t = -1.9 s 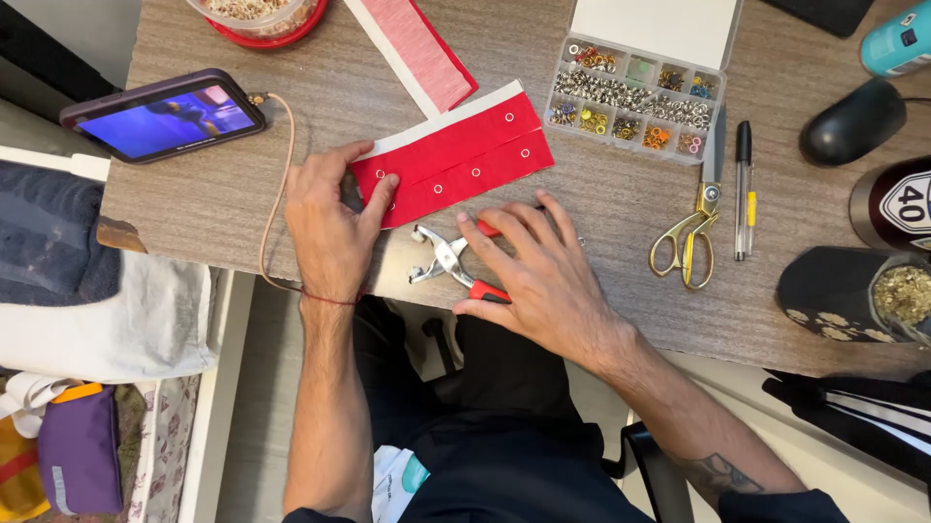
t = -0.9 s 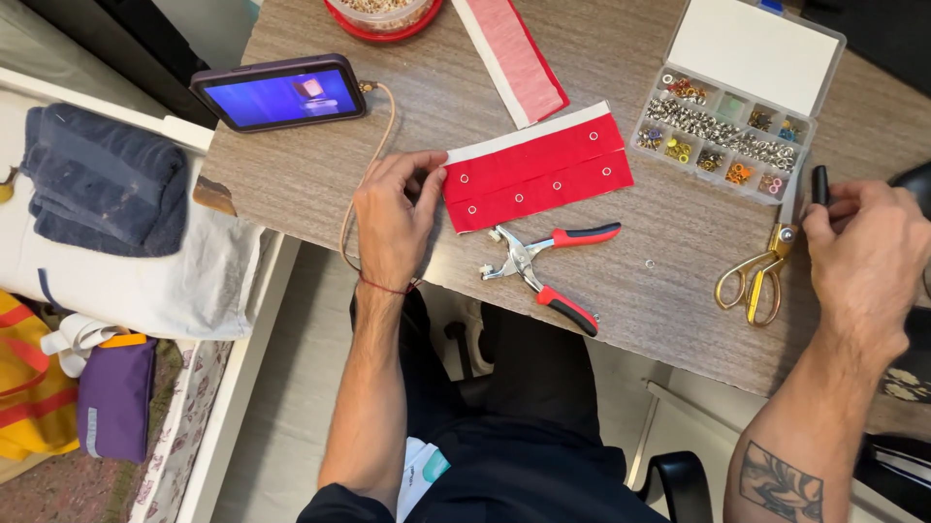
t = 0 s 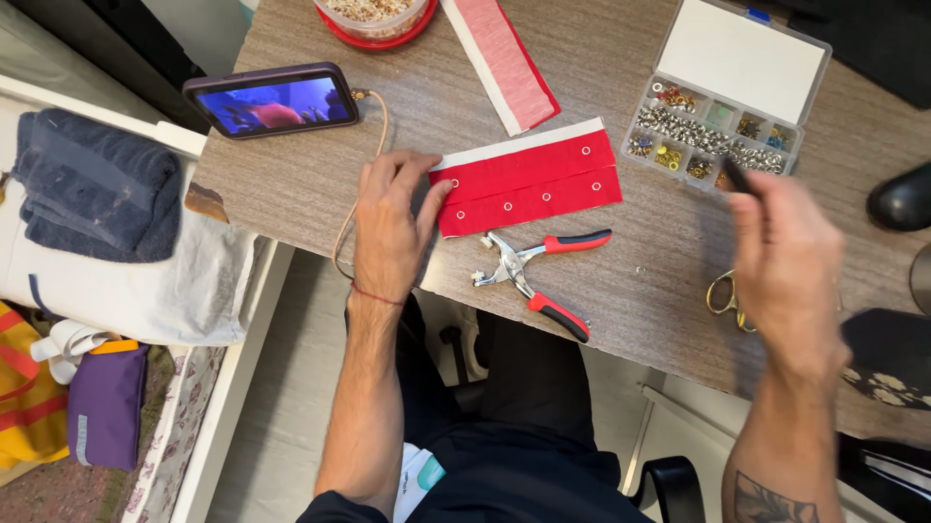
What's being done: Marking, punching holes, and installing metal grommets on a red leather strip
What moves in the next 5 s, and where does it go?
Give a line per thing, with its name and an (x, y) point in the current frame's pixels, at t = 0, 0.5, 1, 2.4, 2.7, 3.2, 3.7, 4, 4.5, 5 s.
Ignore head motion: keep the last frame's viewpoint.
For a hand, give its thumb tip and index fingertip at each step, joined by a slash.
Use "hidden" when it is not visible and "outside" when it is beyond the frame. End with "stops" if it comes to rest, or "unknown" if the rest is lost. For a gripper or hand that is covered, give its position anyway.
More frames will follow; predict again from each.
clear ballpoint pen: (751, 196) (644, 193) (656, 178) (570, 148) (577, 155) (571, 155) (573, 153) (578, 145) (609, 152) (609, 151)
black pen cap: (735, 174) (621, 174) (628, 144) hidden (423, 134) stops
left hand: (449, 181)/(440, 159) (464, 213)/(458, 179) (461, 212)/(455, 173) (441, 153)/(435, 119) (461, 176)/(474, 154) (462, 180)/(471, 162) stops
right hand: (737, 196)/(738, 180) (606, 194)/(600, 167) (647, 183)/(625, 140) (516, 172)/(519, 156) (516, 173)/(520, 161) (518, 174)/(519, 162) (517, 171)/(516, 161) (517, 163)/(516, 150) (550, 166)/(557, 156) (549, 164)/(558, 154)

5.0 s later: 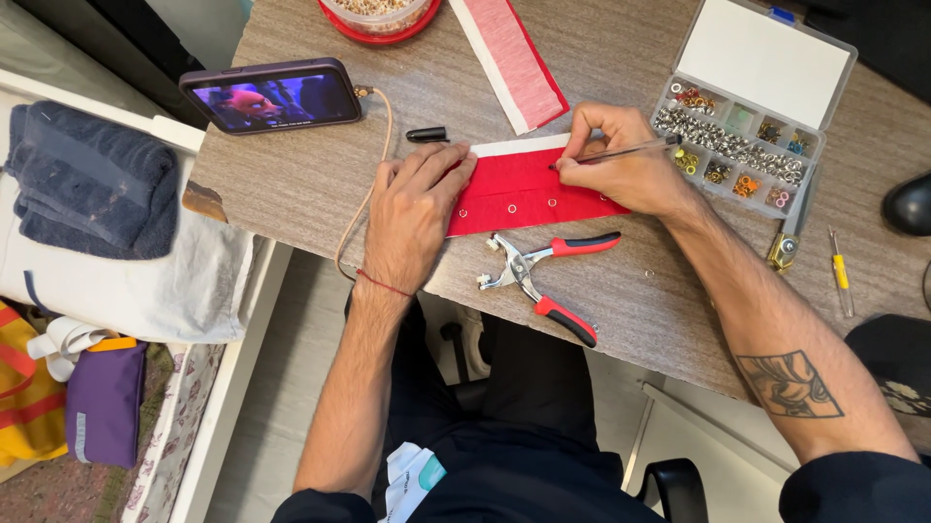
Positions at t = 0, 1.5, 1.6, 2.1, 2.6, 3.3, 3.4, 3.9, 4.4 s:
red strip with white edge: (525, 164) (525, 164) (525, 164) (537, 163) (549, 147) (524, 198) (511, 238) (525, 329) (522, 351)
red-handled grommet pliers: (532, 269) (532, 269) (532, 269) (532, 269) (522, 285) (575, 326) (571, 332) (559, 376) (556, 366)
clear ballpoint pen: (618, 153) (681, 246) stops
left hand: (467, 183)/(478, 166) (442, 161)/(449, 142) (442, 162)/(448, 146) (494, 180)/(478, 144) (501, 176)/(486, 161) (493, 229)/(547, 176) (487, 270)/(552, 211) (467, 377)/(573, 314) (465, 401)/(571, 333)
right hand: (556, 165)/(566, 155) (670, 289)/(688, 261) (671, 281)/(688, 258) (574, 350)/(589, 269) (539, 346)/(544, 259) (561, 408)/(549, 301) (570, 409)/(539, 310) (542, 427)/(515, 350) (530, 405)/(522, 372)

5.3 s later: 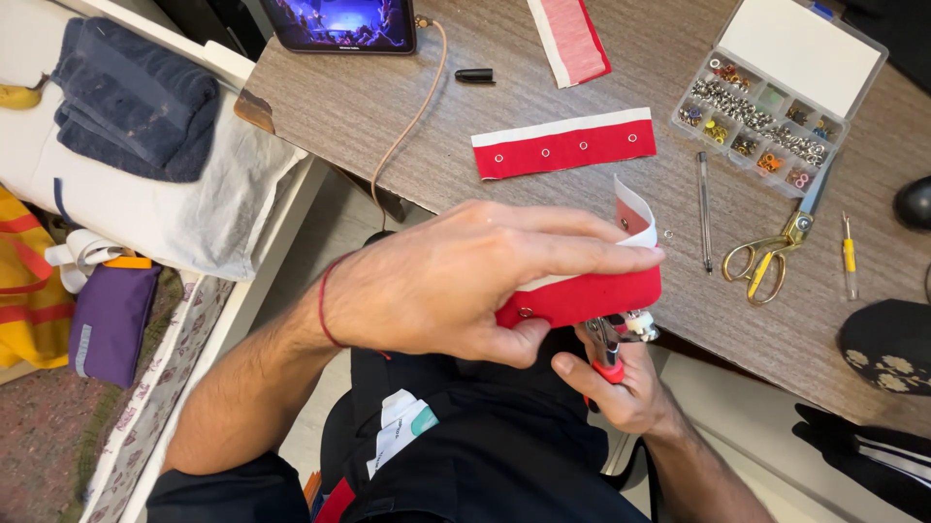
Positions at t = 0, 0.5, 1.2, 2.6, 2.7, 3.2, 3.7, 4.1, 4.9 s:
red strip with white edge: (589, 293) (576, 291) (576, 291) (574, 264) (558, 266) (552, 220) (525, 253) (526, 315) (534, 326)
red-handled grommet pliers: (607, 341) (590, 341) (590, 337) (590, 306) (590, 300) (583, 285) (567, 310) (571, 319) (574, 329)
left hand: (516, 331)/(652, 262) (494, 331)/(637, 259) (499, 327)/(639, 262) (543, 354)/(638, 199) (556, 370)/(614, 177) (527, 311)/(507, 190) (599, 375)/(590, 338) (596, 370)/(587, 352) (601, 429)/(610, 348)
right hand: (559, 356)/(544, 313) (554, 347)/(554, 345) (558, 336)/(556, 328) (549, 316)/(561, 337) (547, 317)/(550, 335) (545, 304)/(539, 312) (528, 332)/(529, 329) (570, 337)/(568, 334) (496, 376)/(528, 346)

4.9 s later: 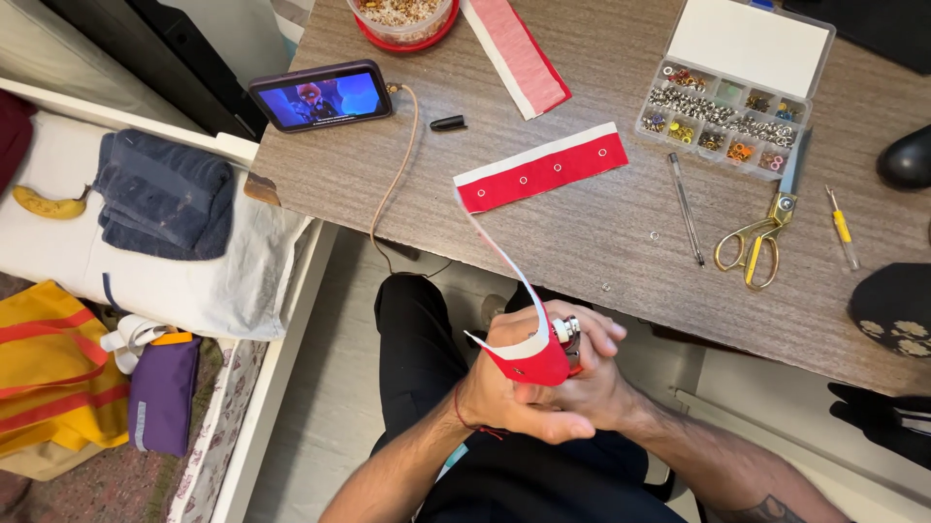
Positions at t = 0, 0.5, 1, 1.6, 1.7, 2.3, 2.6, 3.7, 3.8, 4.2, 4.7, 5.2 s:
red strip with white edge: (532, 346) (533, 321) (494, 285) (489, 330) (482, 356) (486, 358) (492, 349) (429, 281) (435, 280) (463, 277) (493, 299) (514, 315)
red-handled grommet pliers: (569, 343) (559, 310) (566, 307) (551, 333) (555, 345) (556, 374) (555, 363) (561, 319) (547, 322) (515, 348) (535, 342) (549, 352)
left hand: (592, 434)/(595, 357) (600, 343)/(575, 339) (520, 385)/(502, 260) (486, 297)/(546, 289) (512, 332)/(549, 322) (520, 371)/(514, 356) (518, 364)/(493, 342) (431, 267)/(429, 248) (437, 268)/(429, 248) (458, 267)/(453, 254) (492, 284)/(483, 277) (517, 305)/(503, 295)
right hand: (511, 398)/(539, 365) (505, 358)/(520, 320) (523, 328)/(551, 338) (540, 338)/(540, 321) (543, 345)/(538, 325) (566, 389)/(554, 354) (571, 397)/(544, 328) (579, 350)/(577, 313) (575, 369)/(572, 332) (527, 393)/(516, 394) (530, 383)/(510, 321) (500, 349)/(524, 290)

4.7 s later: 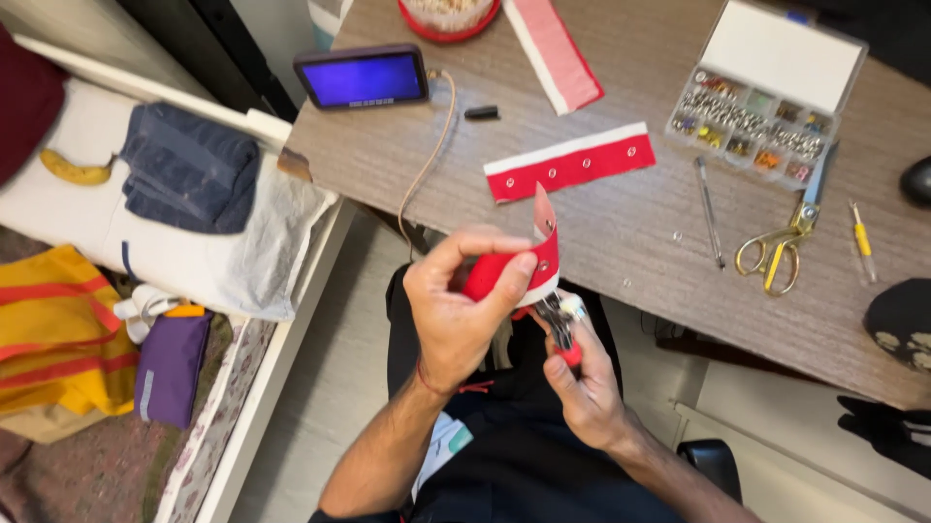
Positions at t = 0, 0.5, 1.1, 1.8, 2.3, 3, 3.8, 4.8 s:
red strip with white edge: (529, 270) (551, 284) (577, 282) (604, 321) (626, 351) (550, 285) (538, 280) (543, 315)
red-handled grommet pliers: (559, 323) (572, 333) (566, 322) (578, 328) (590, 341) (571, 330) (572, 279) (533, 296)
left hand: (529, 255)/(522, 248) (554, 276)/(542, 264) (553, 294)/(543, 292) (542, 357)/(568, 348) (562, 390)/(579, 383) (550, 292)/(538, 274) (563, 324)/(523, 233) (623, 333)/(582, 324)
right hand: (554, 360)/(534, 303) (525, 327)/(550, 273) (529, 326)/(556, 270) (548, 329)/(567, 279) (579, 316)/(582, 286) (528, 342)/(551, 289) (549, 279)/(569, 298) (540, 322)/(522, 342)

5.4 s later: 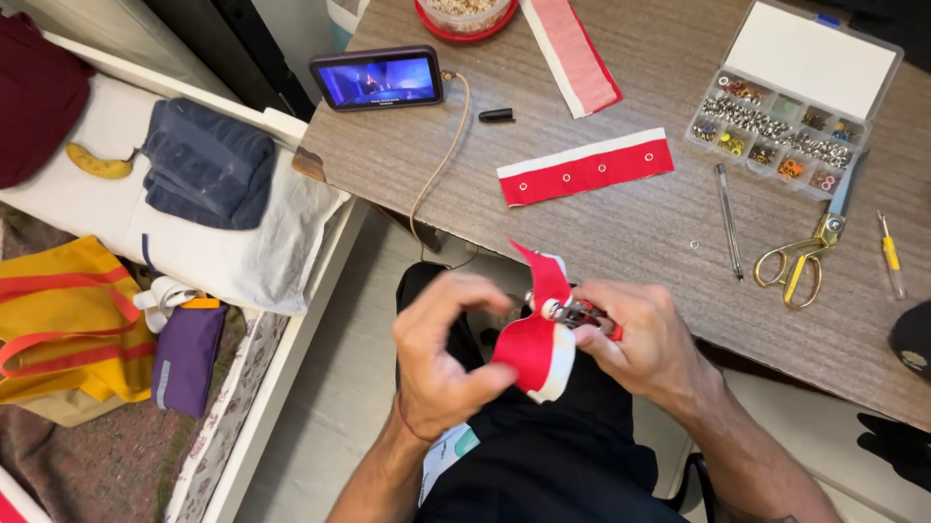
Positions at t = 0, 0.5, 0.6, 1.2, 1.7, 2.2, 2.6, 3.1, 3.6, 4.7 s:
red strip with white edge: (540, 334) (521, 296) (530, 286) (541, 264) (539, 281) (532, 281) (529, 283) (530, 278) (496, 256) (554, 203)
red-handled grommet pliers: (576, 314) (604, 304) (621, 307) (630, 334) (632, 355) (624, 357) (619, 364) (611, 366) (625, 336) (769, 299)
left hand: (518, 370)/(505, 310) (501, 285)/(491, 286) (507, 282)/(490, 275) (533, 306)/(512, 243) (535, 313)/(508, 260) (530, 312)/(504, 277) (524, 309)/(504, 278) (528, 321)/(508, 261) (503, 321)/(451, 226) (543, 242)/(514, 180)
right hand: (581, 339)/(569, 309) (574, 336)/(586, 262) (588, 332)/(600, 271) (603, 380)/(561, 315) (614, 407)/(563, 338) (609, 410)/(554, 342) (608, 419)/(554, 347) (606, 419)/(550, 347) (619, 379)/(566, 323) (782, 342)/(704, 280)

